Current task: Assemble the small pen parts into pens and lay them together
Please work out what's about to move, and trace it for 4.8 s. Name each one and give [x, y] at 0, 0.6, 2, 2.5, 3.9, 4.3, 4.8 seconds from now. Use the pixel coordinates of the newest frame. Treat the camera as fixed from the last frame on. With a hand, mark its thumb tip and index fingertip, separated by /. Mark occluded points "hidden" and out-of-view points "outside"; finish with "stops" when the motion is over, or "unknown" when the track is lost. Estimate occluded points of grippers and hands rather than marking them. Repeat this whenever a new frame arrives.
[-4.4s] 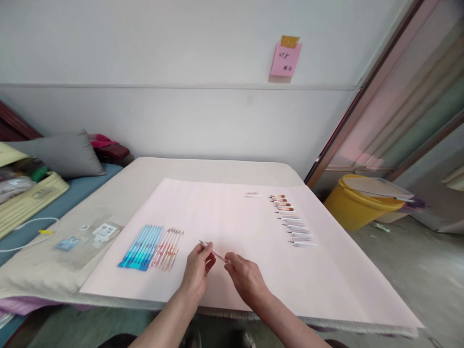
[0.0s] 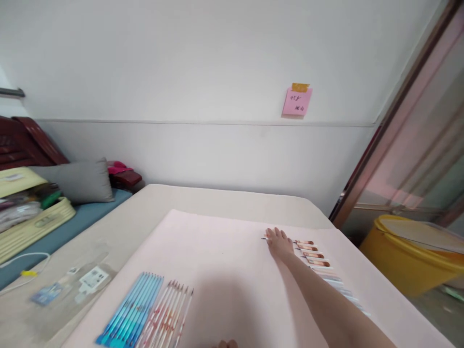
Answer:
white pen front barrel: [268, 239] [262, 270] outside outside [205, 342] [209, 341] [213, 346]
thin pen refill: hidden hidden hidden [272, 343] outside stops
right hand: [272, 240]/[268, 231] [266, 269]/[262, 261] outside/[268, 343] outside outside outside outside

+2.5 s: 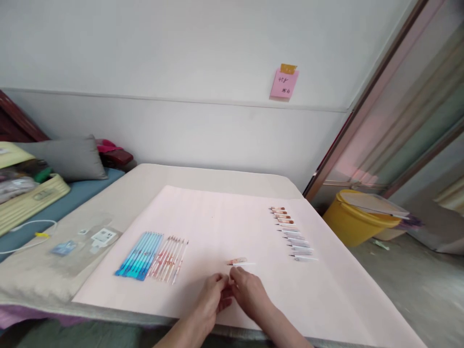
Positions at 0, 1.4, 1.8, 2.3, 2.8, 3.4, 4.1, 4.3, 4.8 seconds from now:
white pen front barrel: [232, 276] [199, 257] [202, 255] [204, 255] [212, 259] [204, 257] [196, 254] [197, 253] [205, 257]
pink patterned pen rear barrel: [239, 260] [239, 260] [239, 260] [239, 260] [239, 260] [237, 256] [226, 267] [229, 266] [226, 269]
thin pen refill: [245, 264] [222, 271] [224, 270] [224, 267] [222, 269] [218, 267] [209, 259] [212, 259] [217, 264]
left hand: [230, 275]/[230, 280] [197, 251]/[198, 254] [199, 250]/[201, 253] [204, 248]/[206, 252] [217, 256]/[220, 264] [212, 255]/[210, 258] [203, 250]/[201, 253] [203, 250]/[201, 253] [212, 253]/[210, 257]
right hand: [237, 280]/[232, 278] [239, 276]/[236, 280] [239, 277]/[236, 280] [239, 274]/[236, 279] [235, 275]/[233, 283] [242, 261]/[242, 263] [234, 271]/[230, 273] stops

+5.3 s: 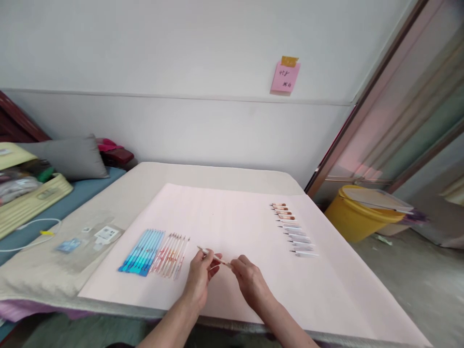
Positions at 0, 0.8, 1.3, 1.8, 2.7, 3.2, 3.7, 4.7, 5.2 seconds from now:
left hand: [213, 250]/[214, 253] [214, 251]/[216, 254] [211, 248]/[215, 252] [210, 248]/[208, 246] [207, 246]/[204, 237] [202, 241]/[200, 238] [202, 241]/[202, 238] [204, 244]/[202, 239] [205, 243]/[204, 239]
right hand: [236, 266]/[232, 274] [230, 270]/[230, 276] [228, 269]/[229, 279] [225, 271]/[226, 279] [225, 269]/[226, 279] [226, 270]/[228, 280] stops

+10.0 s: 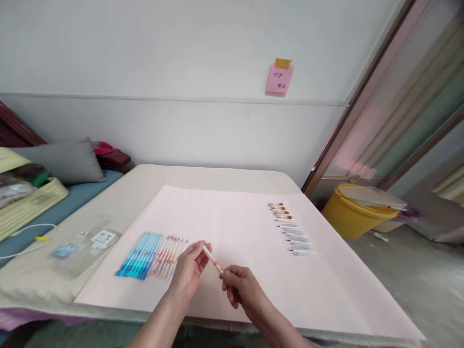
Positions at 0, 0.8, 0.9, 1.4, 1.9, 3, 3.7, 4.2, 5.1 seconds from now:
white pen front barrel: [207, 252] [207, 256] [206, 256] [208, 251] [189, 251] [185, 252] stops
pink patterned pen rear barrel: [220, 271] [220, 278] [219, 278] [218, 276] hidden [178, 273] stops
pale lavender pen parts with dark tip: [302, 252] [302, 252] [302, 252] [302, 252] [302, 252] [302, 252] [293, 256] [256, 256] [245, 262]
left hand: [203, 245]/[203, 244] [203, 247]/[202, 247] [204, 247]/[201, 247] [217, 259]/[215, 253] [186, 256]/[191, 250] [209, 264]/[210, 260] [219, 303]/[227, 297] [229, 296]/[233, 288] [235, 276]/[235, 278]
right hand: [225, 270]/[223, 280] [223, 274]/[220, 284] [223, 275]/[220, 284] [223, 272]/[222, 276] [227, 272]/[226, 276] [271, 250]/[266, 248] [302, 258]/[298, 258] [262, 261]/[257, 259] [242, 264]/[241, 264]

